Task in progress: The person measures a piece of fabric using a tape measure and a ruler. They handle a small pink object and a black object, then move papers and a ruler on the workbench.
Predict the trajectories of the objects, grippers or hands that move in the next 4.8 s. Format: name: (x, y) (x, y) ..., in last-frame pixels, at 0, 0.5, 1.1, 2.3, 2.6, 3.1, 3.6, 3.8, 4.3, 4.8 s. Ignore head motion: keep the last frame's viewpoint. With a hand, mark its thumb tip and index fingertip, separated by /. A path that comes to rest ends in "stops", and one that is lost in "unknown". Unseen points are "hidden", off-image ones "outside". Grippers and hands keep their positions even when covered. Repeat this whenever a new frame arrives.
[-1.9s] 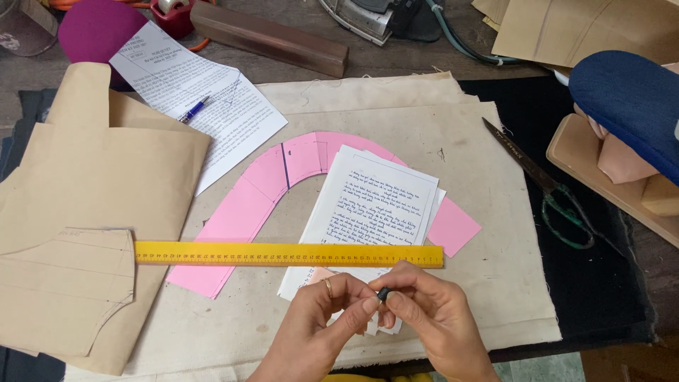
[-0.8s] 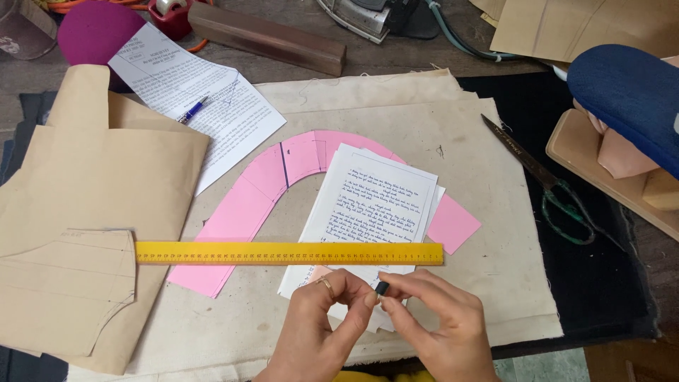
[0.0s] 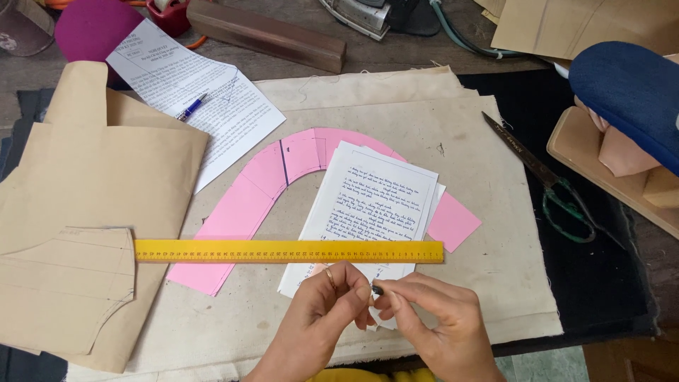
left hand: (367, 290)/(365, 305) (364, 291)/(367, 307) (362, 292)/(368, 304) (368, 293)/(372, 304) (368, 293)/(370, 303) (371, 294)/(373, 302) (369, 292)/(366, 303) (368, 291)/(368, 302) (367, 292)/(368, 300) (363, 292)/(374, 285)

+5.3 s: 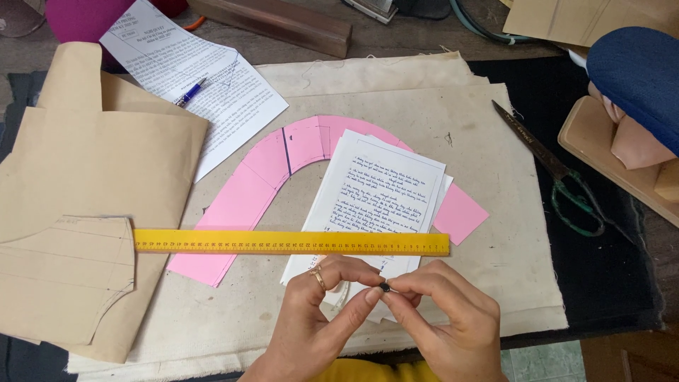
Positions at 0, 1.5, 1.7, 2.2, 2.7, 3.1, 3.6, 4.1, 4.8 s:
left hand: (378, 291)/(382, 283) (369, 287)/(373, 290) (368, 285)/(376, 287) (369, 284)/(379, 284) (376, 285)/(385, 277) (378, 289)/(370, 276) (383, 293)/(383, 289) (377, 289)/(383, 285) (377, 292)/(376, 289)
right hand: (381, 299)/(394, 289) (372, 306)/(385, 318) (373, 307)/(391, 321) (377, 302)/(392, 316) (393, 287)/(379, 297) (396, 281)/(384, 277) (395, 288)/(396, 289) (402, 293)/(388, 280) (399, 293)/(391, 280)

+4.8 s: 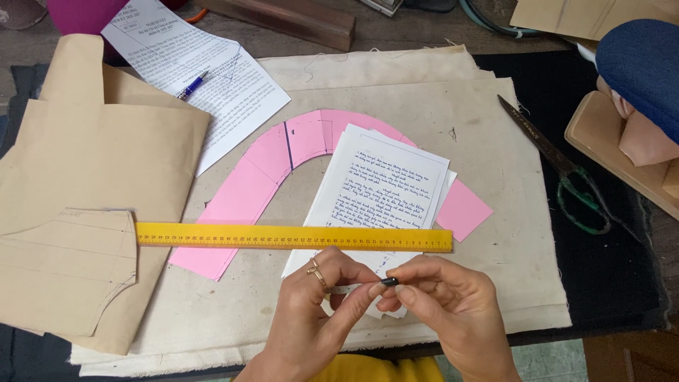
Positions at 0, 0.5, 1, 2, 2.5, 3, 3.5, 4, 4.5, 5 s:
pink retractable tape measure with black tip: (386, 282) (386, 284) (385, 284) (379, 275) (322, 281) (296, 280) (293, 280) (298, 278) (323, 270) (341, 267)
left hand: (378, 289)/(377, 285) (377, 285)/(376, 293) (376, 285)/(373, 294) (369, 273)/(370, 283) (323, 254)/(322, 259) (257, 250)/(266, 226) (267, 250)/(275, 243) (276, 245)/(280, 243) (291, 238)/(299, 231) (327, 268)/(329, 258)
right hand: (400, 290)/(392, 277) (399, 288)/(391, 276) (402, 282)/(387, 275) (396, 279)/(382, 272) (325, 242)/(302, 236) (287, 242)/(292, 258) (289, 243)/(289, 266) (295, 245)/(288, 257) (411, 204)/(402, 209) (448, 229)/(451, 205)

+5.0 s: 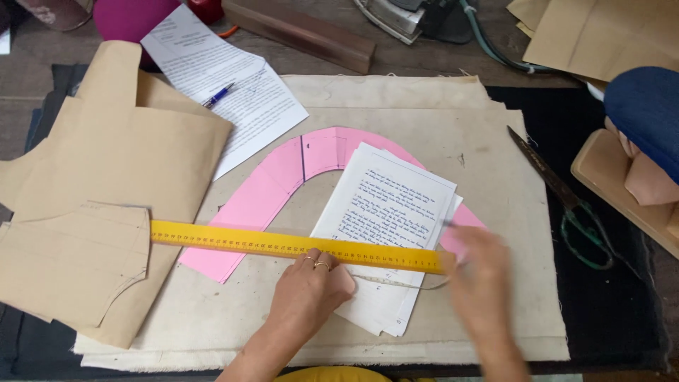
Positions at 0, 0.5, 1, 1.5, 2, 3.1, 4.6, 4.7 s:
pink retractable tape measure with black tip: (342, 282) (326, 277) (334, 277) (334, 276) (333, 275) (331, 283) outside outside
left hand: (328, 282)/(330, 272) (330, 272)/(338, 261) (343, 295)/(343, 253) (348, 300)/(351, 271) (344, 283)/(344, 273) (337, 285)/(345, 274) outside/(267, 370) outside
right hand: (449, 253)/(454, 230) (357, 290)/(350, 282) (370, 282)/(365, 286) (373, 278)/(372, 291) (369, 280)/(362, 288) (365, 287)/(361, 260) (274, 366)/(270, 360) outside

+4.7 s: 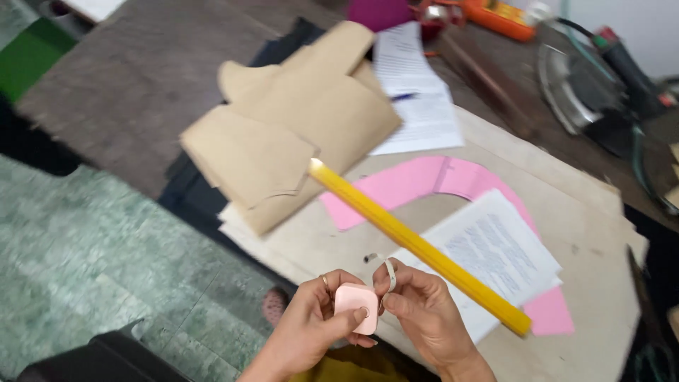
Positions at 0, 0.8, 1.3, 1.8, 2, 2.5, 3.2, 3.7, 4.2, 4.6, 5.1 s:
pink retractable tape measure with black tip: (356, 308) outside outside outside outside outside outside outside outside outside outside
left hand: (367, 311)/(368, 300) outside outside outside outside outside outside outside outside outside outside
right hand: (384, 300)/(381, 297) outside outside outside outside outside outside outside outside outside outside

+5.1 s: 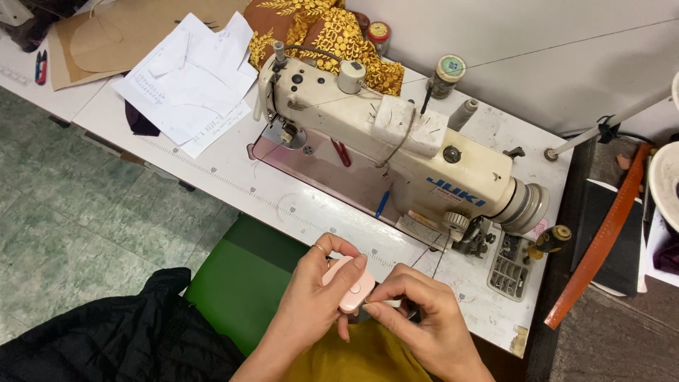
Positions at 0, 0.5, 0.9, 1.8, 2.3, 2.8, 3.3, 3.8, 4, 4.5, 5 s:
pink retractable tape measure with black tip: (350, 284) (354, 277) (355, 278) (355, 271) (357, 270) (360, 267) (362, 267) (351, 264) (335, 249) hidden hidden
left hand: (364, 260)/(358, 263) (368, 254)/(364, 258) (367, 254)/(365, 258) (365, 247)/(363, 252) (366, 244)/(364, 251) (370, 243)/(368, 250) (372, 244)/(370, 251) (357, 249)/(357, 250) (341, 244)/(340, 238) unknown
right hand: (369, 304)/(369, 307) (375, 295)/(377, 296) (375, 296)/(379, 299) (374, 294)/(377, 286) (377, 284)/(380, 290) (379, 284)/(384, 290) (382, 283)/(384, 286) (377, 290)/(382, 274) (396, 298)/(399, 275) outside/(464, 377) outside

